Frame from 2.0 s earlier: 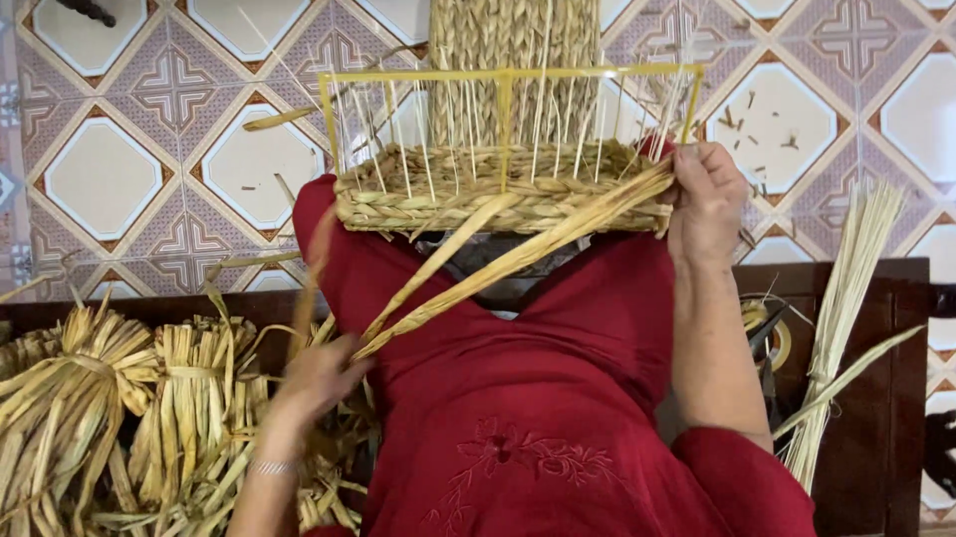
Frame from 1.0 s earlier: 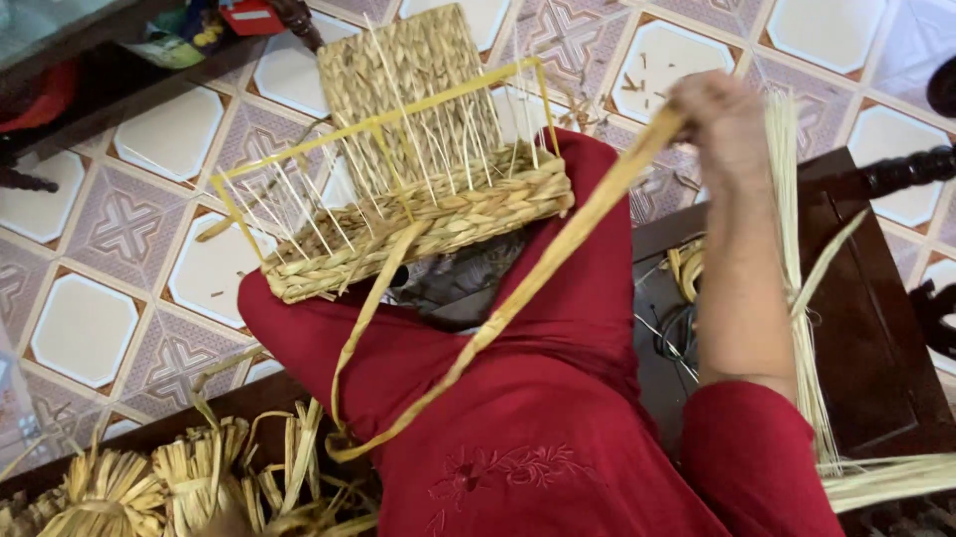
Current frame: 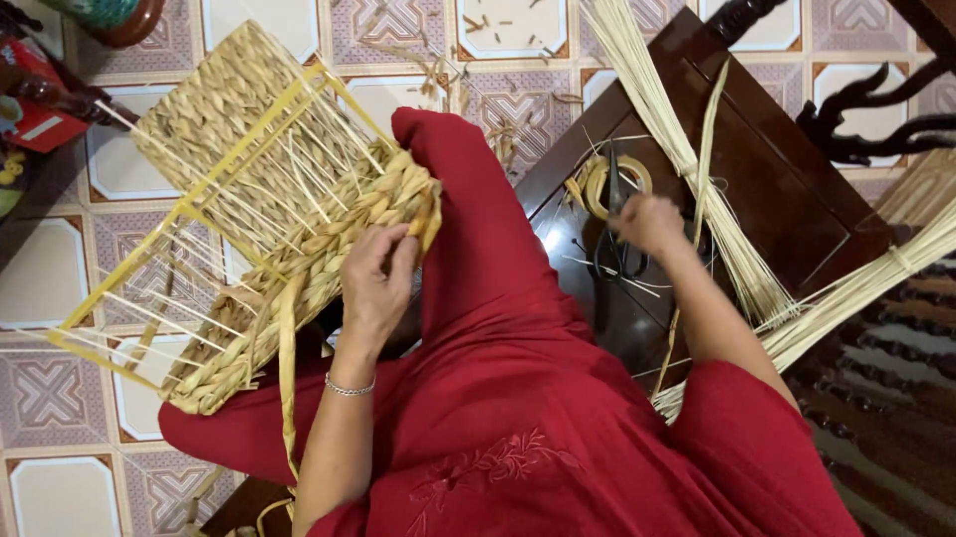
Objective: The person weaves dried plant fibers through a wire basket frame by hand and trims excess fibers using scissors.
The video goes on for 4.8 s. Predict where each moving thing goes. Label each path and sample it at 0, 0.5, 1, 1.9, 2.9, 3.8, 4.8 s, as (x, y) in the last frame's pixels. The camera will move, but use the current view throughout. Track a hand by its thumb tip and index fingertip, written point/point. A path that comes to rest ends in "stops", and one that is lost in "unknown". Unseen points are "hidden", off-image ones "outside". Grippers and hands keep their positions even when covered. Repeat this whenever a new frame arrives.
large black scissors: (614, 194) (613, 217) (524, 248) (463, 302) (465, 296) (500, 260) (464, 262)
long thick dried fiber strand: (424, 231) (412, 296) (415, 297) (448, 302) (453, 295) (424, 305) (86, 519)
left hand: (409, 239)/(408, 232) (413, 233)/(413, 221) (415, 234)/(417, 228) (428, 241)/(423, 250) (404, 234)/(415, 243) (420, 241)/(427, 251) (181, 388)/(174, 376)
right hand: (609, 221)/(623, 213) (620, 248)/(644, 221) (539, 267)/(529, 230) (490, 315)/(474, 255) (487, 318)/(489, 262) (518, 279)/(500, 254) (518, 182)/(525, 167)

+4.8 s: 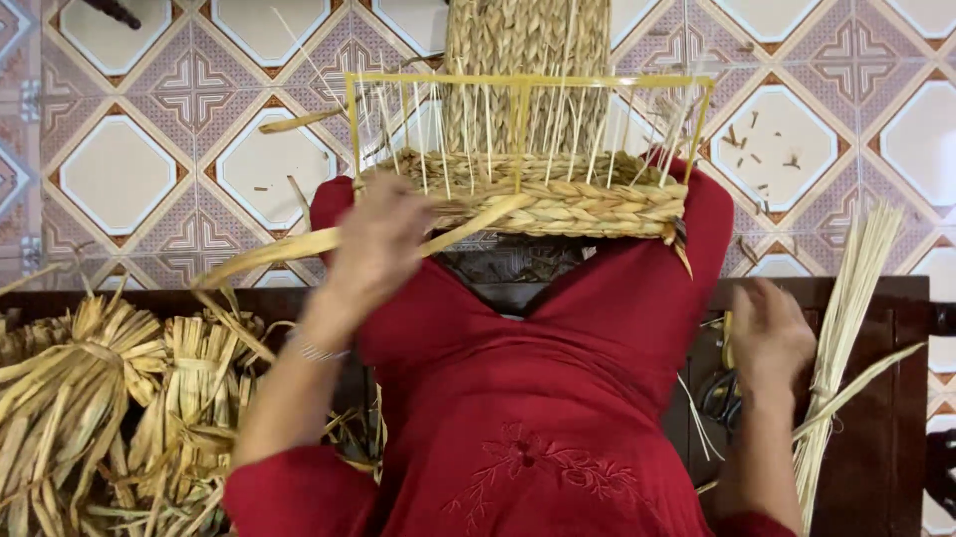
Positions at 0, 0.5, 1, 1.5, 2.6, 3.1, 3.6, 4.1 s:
long thick dried fiber strand: (299, 246) (367, 220) (400, 216) (348, 226) (376, 291) (437, 266) (433, 266) (442, 241)
long thin dried fiber strand: (463, 228) (463, 228) (361, 272) (461, 162) (423, 143) (314, 192) (428, 214) (391, 204)
left hand: (426, 217)/(430, 205) (488, 205)/(482, 197) (451, 258)/(456, 245) (442, 156)/(434, 153) (486, 219)/(484, 213) (440, 189)/(440, 191) (407, 234)/(390, 234) (424, 265)/(406, 232)
right hand: (739, 291)/(754, 285) (512, 196)/(507, 182) (507, 190)/(492, 166) (493, 199)/(490, 192) (497, 189)/(500, 192) (497, 192)/(512, 208) (492, 184)/(501, 178) (502, 170)/(496, 162)

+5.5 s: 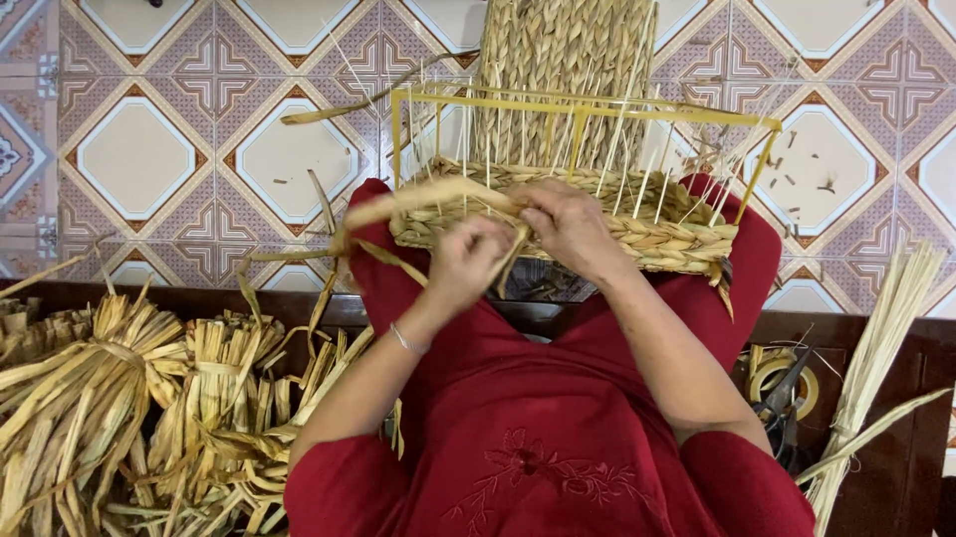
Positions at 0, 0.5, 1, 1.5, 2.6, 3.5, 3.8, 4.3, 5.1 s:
yellow wire basket frame with woven base: (574, 188) (571, 189) (573, 183) (572, 188) (580, 182) (583, 182) (577, 184) (586, 186) (592, 183)
long thick dried fiber strand: (426, 194) (459, 222) (376, 248) (367, 259) (384, 264) (446, 270) (442, 231) (445, 173) (449, 201)
long thin dried fiber strand: (396, 264) (473, 301) (495, 249) (490, 221) hidden (438, 230) (417, 237) (382, 249) (462, 299)
left hand: (496, 241)/(505, 239) (456, 218)/(448, 209) (481, 249)/(457, 241) (463, 216)/(463, 216) (494, 230)/(488, 196) (419, 276)/(401, 250) (402, 245)/(399, 238) (479, 216)/(472, 202) (445, 212)/(433, 176)
right hand: (516, 211)/(505, 198) (512, 211)/(525, 225) (507, 202)/(508, 187) (497, 236)/(491, 214) (505, 213)/(504, 212) (497, 196)/(493, 183) (482, 228)/(471, 206) (501, 218)/(500, 217) (491, 225)/(491, 220)

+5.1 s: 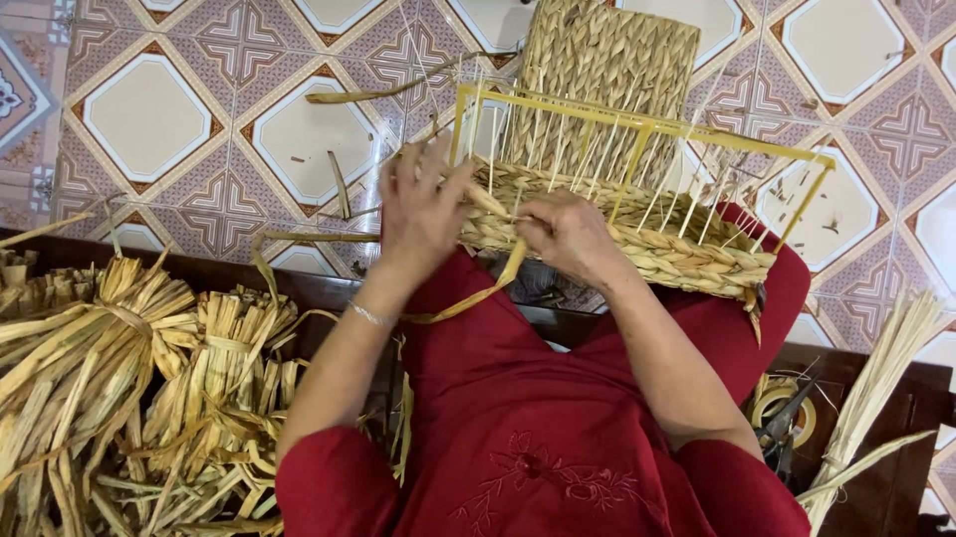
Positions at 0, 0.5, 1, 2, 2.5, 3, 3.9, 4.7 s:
yellow wire basket frame with woven base: (624, 197) (627, 196) (630, 196) (631, 203) (633, 201) (637, 203) (633, 200) (643, 203)
long thick dried fiber strand: (481, 197) (467, 228) (436, 218) (390, 278) (451, 257) (458, 254) (460, 206) (481, 166)
long thin dried fiber strand: (478, 297) (482, 297) (504, 266) (461, 156) (460, 197) (465, 232) hidden (465, 247)
left hand: (478, 208)/(471, 170) (448, 234)/(419, 242) (486, 295)/(477, 275) (470, 192)/(486, 209) (472, 209)/(462, 160) (444, 242)/(435, 243) (435, 194)/(427, 183) (448, 195)/(469, 206)
right hand: (517, 226)/(517, 221) (524, 202)/(525, 209) (520, 196)/(513, 189) (516, 211)/(511, 205) (498, 220)/(500, 215) (505, 201)/(517, 218) (489, 224)/(489, 203) (508, 211)/(508, 206)

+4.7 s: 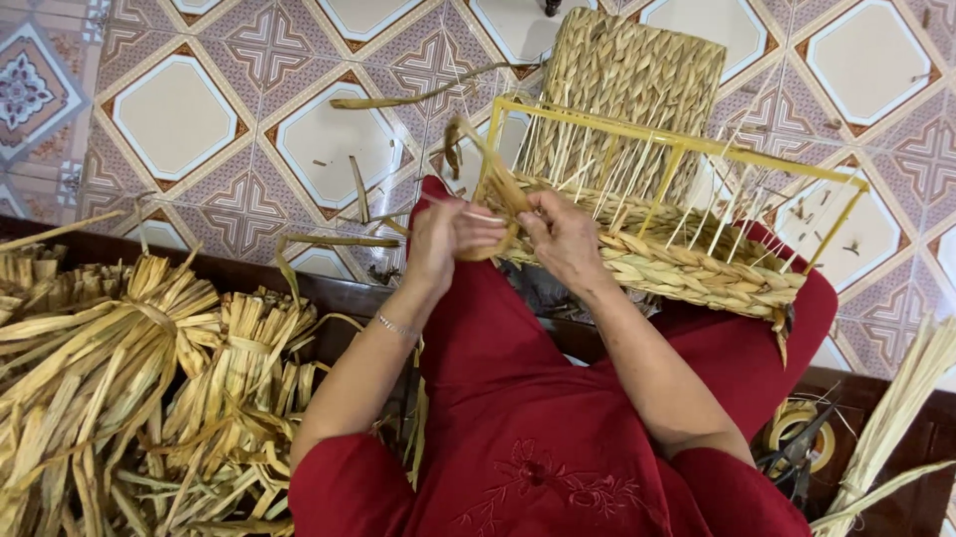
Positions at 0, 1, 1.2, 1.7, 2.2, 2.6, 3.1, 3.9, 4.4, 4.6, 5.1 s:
long thick dried fiber strand: (496, 172) (467, 212) (461, 217) (460, 211) (479, 231) (470, 209) (487, 229) (497, 229) (487, 223) (458, 211) (459, 208)
long thin dried fiber strand: (478, 251) (479, 249) (480, 251) (468, 262) (473, 261) (471, 269) (475, 265) (481, 264) (484, 263) (473, 269) (471, 252)
left hand: (463, 199)/(483, 210) (454, 218)/(441, 211) (442, 228)/(428, 205) (428, 208)/(431, 194) (453, 248)/(452, 256) (443, 206)/(439, 187) (474, 250)/(466, 252) (500, 241)/(497, 212) (476, 222)/(480, 213) (426, 212)/(427, 203) (453, 269)/(439, 272)
right hand: (521, 216)/(522, 211) (510, 199)/(521, 199) (506, 196)/(551, 148) (507, 220)/(491, 198) (509, 209)/(494, 202) (499, 221)/(494, 207) (505, 214)/(498, 207) (507, 213)/(500, 208) (505, 217)/(498, 209) (503, 215)/(494, 208) (498, 209)/(494, 199)

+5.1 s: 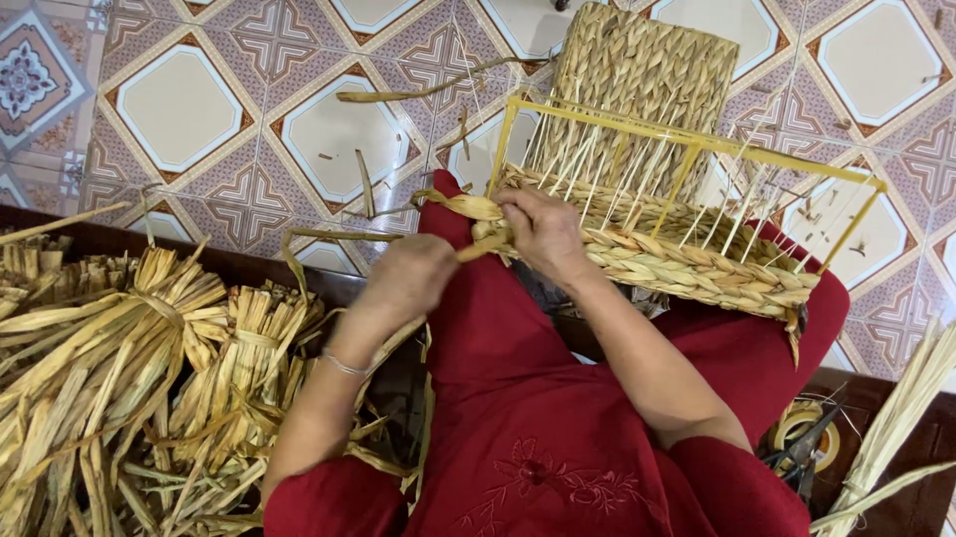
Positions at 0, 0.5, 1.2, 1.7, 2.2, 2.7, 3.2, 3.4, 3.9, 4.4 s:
yellow wire basket frame with woven base: (669, 212) (660, 217) (666, 220) (659, 219) (660, 213) (655, 215) (651, 215) (651, 218) (650, 213) (648, 210)
long thick dried fiber strand: (463, 204) (485, 157) (471, 220) (456, 220) (449, 212) (449, 173) (467, 161) (477, 162) (465, 159) hidden
long thin dried fiber strand: (475, 249) (475, 211) (474, 160) (428, 185) (550, 222) (555, 213) (539, 226) (551, 253) (548, 238) (455, 262)
left hand: (457, 266)/(442, 270) (479, 202)/(483, 187) (483, 176)/(479, 163) (381, 158)/(404, 167) (479, 249)/(456, 231) (472, 194)/(460, 192) (473, 188)/(467, 173) (471, 193)/(471, 171) (489, 178)/(494, 182) (480, 180)/(482, 190)
right hand: (503, 207)/(499, 197) (508, 201)/(512, 177) (500, 206)/(494, 195) (504, 214)/(502, 200) (507, 189)/(496, 183) (511, 188)/(498, 188) (503, 216)/(499, 188) (492, 203)/(500, 166) (500, 188)/(495, 170) (509, 181)/(504, 188)

